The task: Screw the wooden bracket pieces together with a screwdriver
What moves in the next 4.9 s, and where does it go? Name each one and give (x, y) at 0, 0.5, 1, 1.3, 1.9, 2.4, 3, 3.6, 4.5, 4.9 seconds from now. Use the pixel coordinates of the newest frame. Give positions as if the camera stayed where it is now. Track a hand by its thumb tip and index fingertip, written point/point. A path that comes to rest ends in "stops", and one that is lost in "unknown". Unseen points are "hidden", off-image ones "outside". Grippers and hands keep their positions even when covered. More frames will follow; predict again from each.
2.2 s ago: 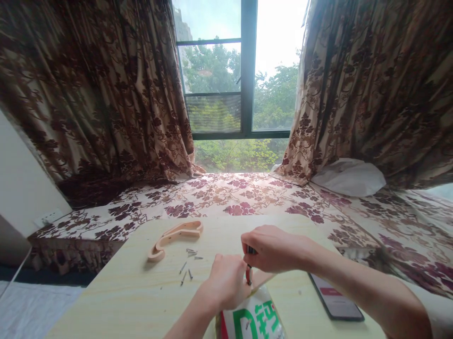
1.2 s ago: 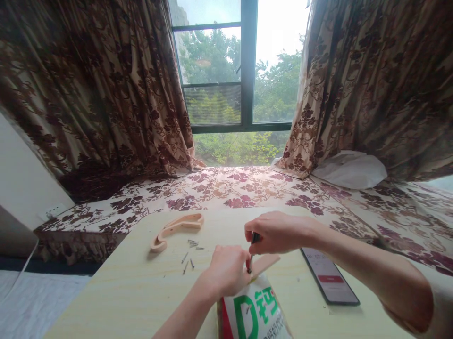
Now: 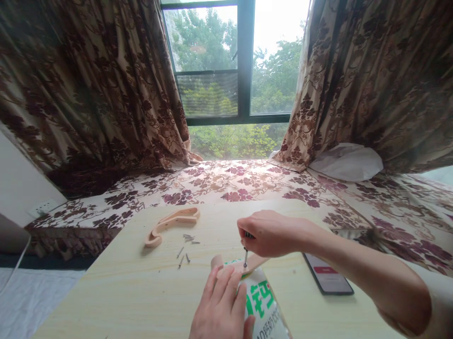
small black-handled screwdriver: (248, 241) (247, 241) (249, 240) (248, 241) (251, 243) (248, 249) (247, 242) (244, 254) (247, 244) (247, 243)
left hand: (249, 307)/(246, 284) (238, 309)/(251, 295) (262, 314)/(250, 273) (262, 314)/(250, 274) (266, 309)/(252, 270) (262, 307)/(251, 267) (249, 295)/(247, 269) (258, 309)/(251, 269) (270, 304)/(250, 271) (263, 306)/(251, 269)
right hand: (247, 237)/(247, 240) (246, 237)/(247, 241) (247, 238)/(248, 242) (247, 238)/(247, 240) (255, 246)/(249, 242) (253, 249)/(245, 248) (250, 246)/(244, 243) (246, 252)/(244, 255) (252, 244)/(244, 248) (249, 246)/(241, 246)

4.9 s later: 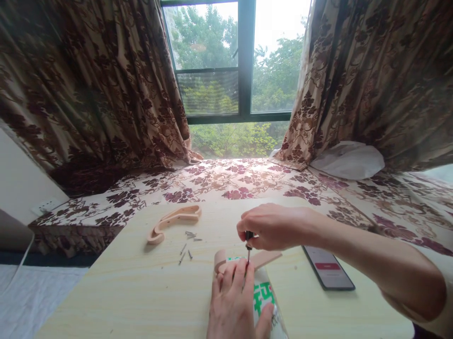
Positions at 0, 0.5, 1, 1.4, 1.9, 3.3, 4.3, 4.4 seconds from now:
small black-handled screwdriver: (249, 240) (249, 237) (249, 237) (248, 238) (247, 237) (250, 230) stops
left hand: (265, 302)/(253, 266) (271, 300)/(252, 266) (270, 303)/(254, 266) (267, 303)/(253, 266) (267, 305)/(253, 266) (272, 286)/(255, 255) stops
right hand: (252, 242)/(244, 243) (253, 238)/(246, 239) (250, 234)/(248, 238) (251, 239)/(246, 241) (247, 235)/(245, 236) (252, 229)/(249, 231) (251, 230)/(251, 231) (251, 232)/(251, 230)

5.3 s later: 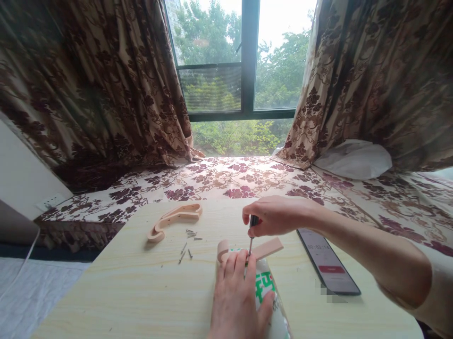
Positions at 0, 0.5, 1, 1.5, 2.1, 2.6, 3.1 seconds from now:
left hand: (268, 292)/(255, 257) (267, 291)/(255, 257) (264, 294)/(255, 258) (256, 291)/(251, 258) (260, 293)/(252, 258) stops
right hand: (251, 232)/(248, 228) (251, 233)/(247, 229) (252, 225)/(248, 227) (247, 230)/(244, 228) (248, 227)/(247, 229) (248, 223)/(247, 225) (247, 229)/(244, 231)

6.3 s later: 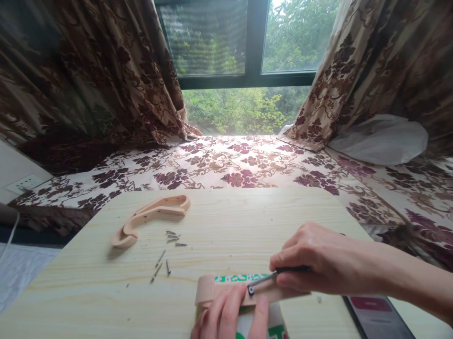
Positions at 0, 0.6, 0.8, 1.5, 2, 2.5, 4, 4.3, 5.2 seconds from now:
small black-handled screwdriver: (282, 272) (282, 274) (282, 273) (283, 261) (275, 294) (268, 288) (253, 291) (255, 300) (260, 287)
right hand: (283, 283)/(302, 290) (285, 285)/(302, 292) (286, 286)/(302, 292) (303, 272)/(274, 261) (295, 314)/(275, 298) (288, 312)/(268, 298) (257, 284)/(253, 271) (260, 287)/(266, 286) (268, 295)/(256, 289)

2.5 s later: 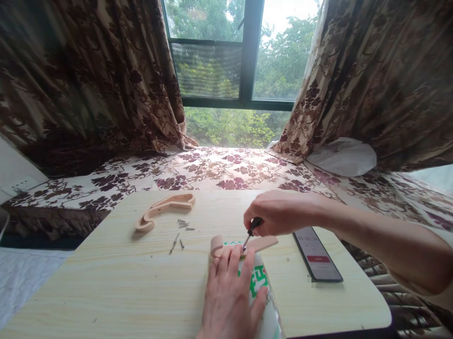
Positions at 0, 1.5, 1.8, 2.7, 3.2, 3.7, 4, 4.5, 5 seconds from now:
small black-handled screwdriver: (253, 227) (245, 235) (246, 239) (249, 231) (248, 228) stops
right hand: (261, 232)/(252, 234) (247, 228)/(245, 228) (249, 232)/(252, 233) (253, 231)/(247, 234) (251, 227)/(247, 230) (251, 230)/(245, 226) (250, 226)/(246, 229) (249, 222)/(246, 227) (246, 225)/(243, 223)

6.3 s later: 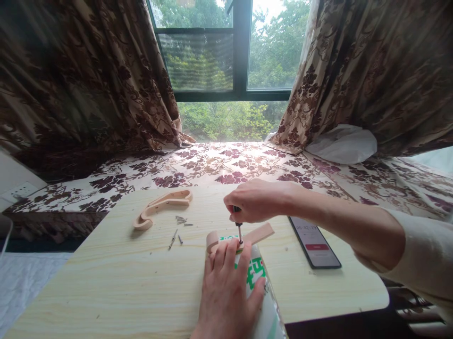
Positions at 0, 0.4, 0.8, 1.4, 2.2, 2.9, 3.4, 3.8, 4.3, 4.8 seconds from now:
small black-handled screwdriver: (239, 217) (239, 217) (240, 215) (239, 216) (240, 216) (241, 215) (239, 215) (240, 215) (235, 213) (232, 199)
left hand: (261, 274)/(252, 245) (262, 275)/(252, 245) (262, 275)/(252, 245) (262, 274)/(251, 245) (262, 275)/(251, 245) (262, 275)/(252, 245) (261, 275)/(252, 245) (261, 275)/(252, 245) (257, 268)/(249, 240) (247, 251)/(241, 226)
right hand: (235, 217)/(235, 215) (236, 215)/(236, 216) (237, 214)/(239, 218) (238, 214)/(236, 217) (238, 215)/(237, 218) (238, 209)/(239, 211) (235, 213)/(237, 215) (235, 213)/(239, 215) (231, 211)/(229, 209) (228, 195)/(228, 195)

